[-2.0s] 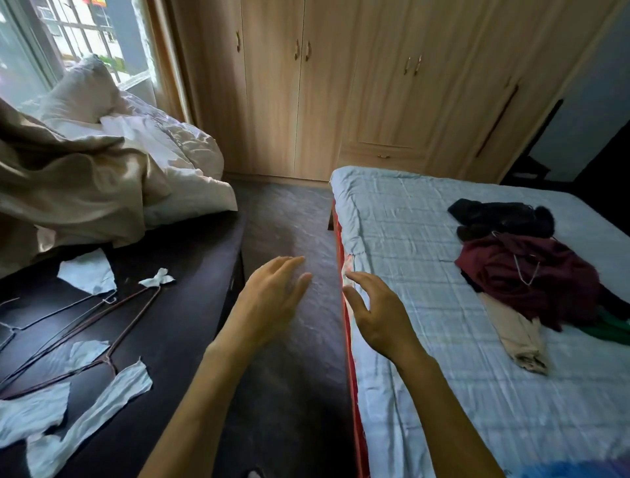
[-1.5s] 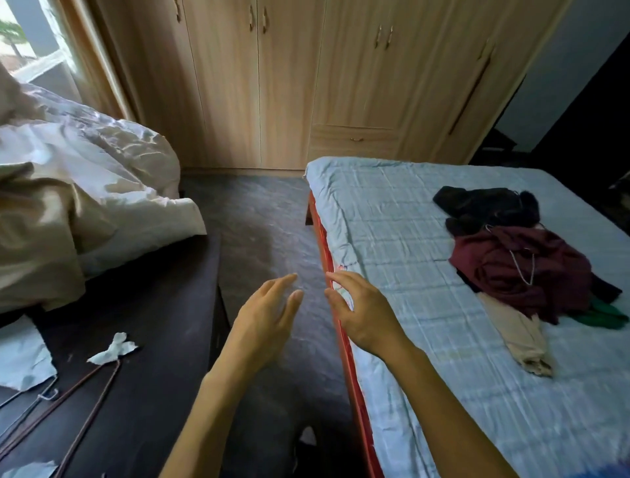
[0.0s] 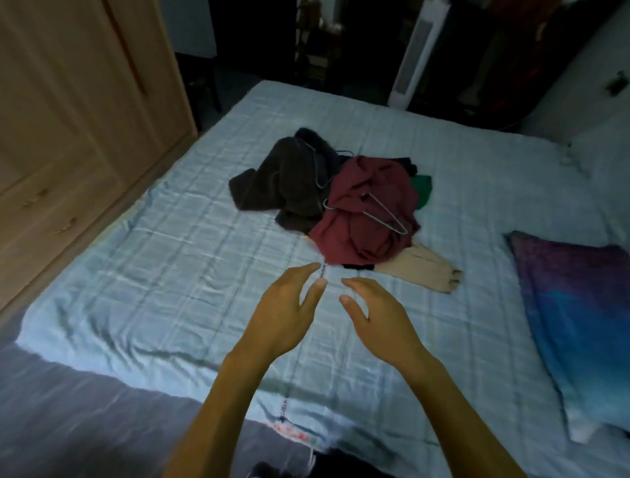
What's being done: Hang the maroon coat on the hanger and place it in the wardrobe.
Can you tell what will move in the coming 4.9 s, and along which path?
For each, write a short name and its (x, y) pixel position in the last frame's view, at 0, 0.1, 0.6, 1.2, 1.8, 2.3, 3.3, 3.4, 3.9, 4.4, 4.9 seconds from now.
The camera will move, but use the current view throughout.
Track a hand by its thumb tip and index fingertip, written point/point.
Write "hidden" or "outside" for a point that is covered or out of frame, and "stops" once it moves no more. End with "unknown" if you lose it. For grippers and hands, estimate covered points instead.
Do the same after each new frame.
maroon coat: (367, 210) (367, 210) (367, 210) (367, 210) (368, 204) (372, 179) (383, 137) (380, 132) (365, 107) (390, 86) (425, 104)
teal hanger: (374, 214) (374, 214) (374, 214) (374, 214) (376, 224) (391, 200) (455, 107) (459, 105) (538, 130) (503, 35) outside
left hand: (323, 281)/(319, 261) (343, 268)/(340, 248) (372, 220)/(363, 214) (341, 195)/(336, 196) (341, 197)/(348, 189) (350, 126)/(359, 125) outside outside outside outside (433, 47)/(403, 31)
right hand: (341, 295)/(341, 278) (357, 283)/(356, 268) (384, 229)/(380, 227) (355, 198)/(358, 198) (352, 210)/(362, 194) (385, 176)/(379, 179) (446, 37)/(460, 33) (448, 24)/(456, 21) (545, 46)/(529, 73) outside outside

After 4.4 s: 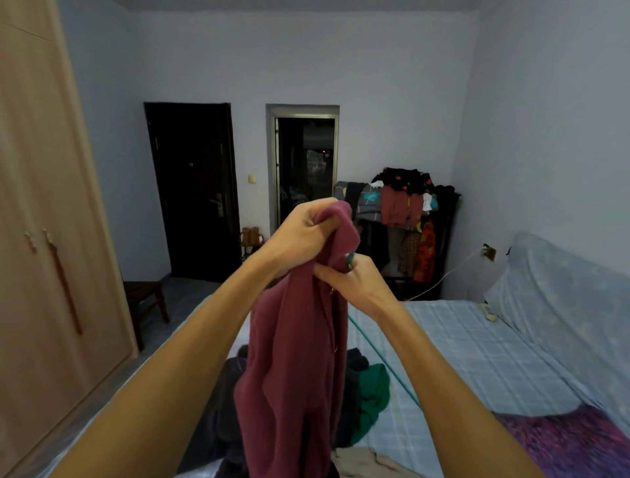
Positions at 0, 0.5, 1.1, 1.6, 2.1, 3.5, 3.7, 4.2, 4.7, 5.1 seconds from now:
maroon coat: (295, 360) (334, 361) (335, 380) outside outside (318, 453) (316, 459) (287, 477) (275, 456) (300, 447)
teal hanger: (369, 320) (353, 264) (464, 312) (420, 413) (373, 436) (360, 425) (379, 413) (357, 383) (302, 348) (295, 355)
left hand: (340, 216)/(350, 226) (319, 332)/(296, 314) (298, 289)/(287, 299) (309, 369)/(309, 365) (267, 358)/(264, 359) (358, 399)/(346, 365) (361, 389)/(343, 362) (340, 369)/(320, 351) (285, 337)/(268, 320) (270, 347)/(263, 326)
right hand: (311, 267)/(316, 268) (329, 247)/(334, 261) (421, 257)/(431, 281) (410, 368)/(401, 379) (388, 395)/(370, 407) (372, 382)/(352, 392) (378, 367)/(370, 362) (356, 444)/(371, 433) (380, 427)/(375, 407) (407, 341)/(403, 335)

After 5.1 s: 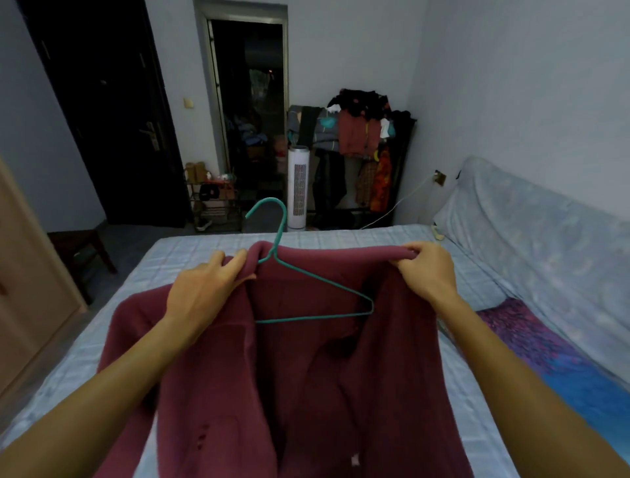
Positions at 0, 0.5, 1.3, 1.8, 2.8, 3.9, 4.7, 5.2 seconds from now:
maroon coat: (290, 365) (326, 329) (350, 286) (375, 290) (347, 342) hidden hidden hidden
teal hanger: (281, 281) (322, 230) (370, 175) (353, 168) (339, 211) hidden hidden hidden
left hand: (253, 275)/(240, 255) (308, 231)/(292, 225) (336, 158)/(338, 143) (347, 154)/(320, 148) (303, 188)/(263, 204) unknown
right hand: (394, 255)/(390, 250) (342, 262)/(337, 254) (417, 186)/(422, 185) (417, 173)/(430, 163) (375, 207)/(380, 207) unknown

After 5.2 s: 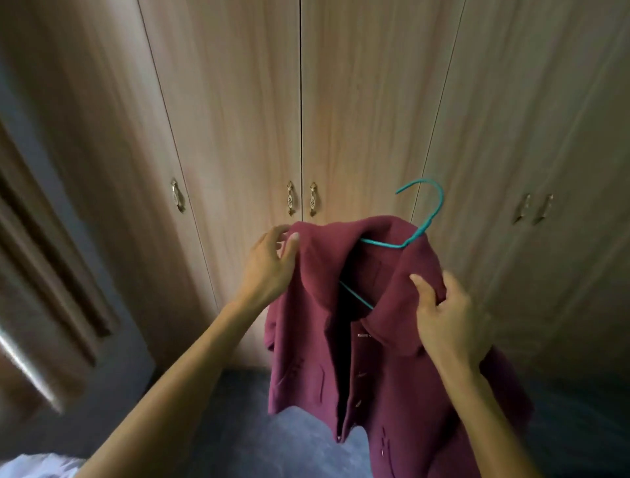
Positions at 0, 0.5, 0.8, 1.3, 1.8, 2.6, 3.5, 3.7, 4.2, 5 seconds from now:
maroon coat: (369, 350) (345, 265) (343, 251) (352, 261) (412, 328) (480, 382) (359, 257) (345, 221) (334, 191) (320, 222)
teal hanger: (394, 256) (364, 227) (369, 218) (376, 230) (449, 283) (528, 321) (385, 193) (373, 167) (353, 134) (335, 158)
right-hinged wooden wardrobe door: (369, 128) (369, 128) (314, 127) (321, 133) (386, 152) (480, 151) (486, 104) stops
left-hinged wooden wardrobe door: (236, 158) (236, 158) (236, 158) (236, 158) (236, 158) (236, 158) (236, 158) (236, 158) (220, 64) (198, 79)
left hand: (296, 234)/(292, 226) (312, 201)/(303, 202) (323, 196)/(311, 196) (319, 211)/(313, 201) (367, 247)/(346, 224) (477, 240)/(466, 226) (325, 170)/(319, 161) (317, 156)/(315, 146) (308, 151)/(309, 139) (279, 158)/(294, 142)
right hand: (417, 273)/(431, 279) (370, 235)/(387, 241) (372, 226)/(386, 235) (379, 239)/(394, 246) (457, 303)/(473, 306) (546, 351)/(558, 353) (400, 204)/(413, 210) (384, 177)/(398, 183) (362, 141)/(378, 145) (347, 166)/(368, 166)

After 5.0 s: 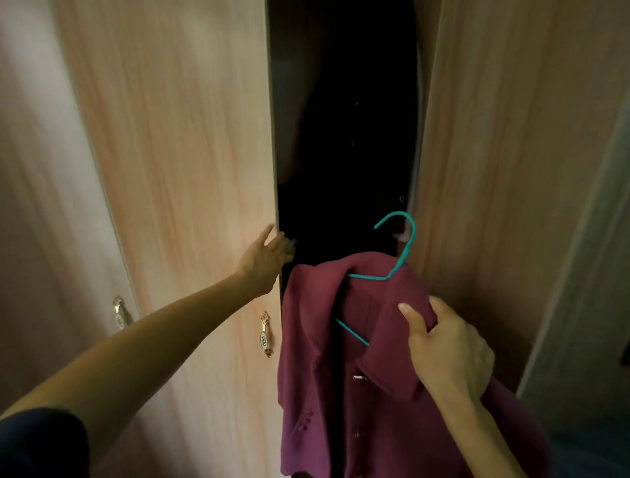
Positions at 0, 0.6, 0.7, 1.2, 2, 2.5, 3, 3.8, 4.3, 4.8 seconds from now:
maroon coat: (379, 379) outside outside outside (269, 111) (264, 26) (314, 38) (338, 46) (328, 58) (338, 163)
teal hanger: (379, 283) (416, 425) (401, 440) (324, 362) (262, 61) outside outside outside (331, 6) (312, 16)
left-hinged wooden wardrobe door: (192, 207) (79, 270) (75, 273) outside outside outside hidden hidden hidden hidden
left hand: (277, 269)/(293, 246) (144, 367)/(163, 313) (113, 381)/(133, 326) (139, 316)/(130, 324) (226, 76)/(216, 64) (257, 7)/outside outside (319, 14)/(322, 11) (303, 30)/(304, 26) (292, 87)/(294, 80)
right hand: (405, 298)/(422, 289) (419, 378)/(437, 339) (407, 378)/(426, 335) (349, 316)/(373, 283) (289, 71)/(308, 61) outside outside outside (329, 17)/(334, 5) (301, 82)/(303, 73)

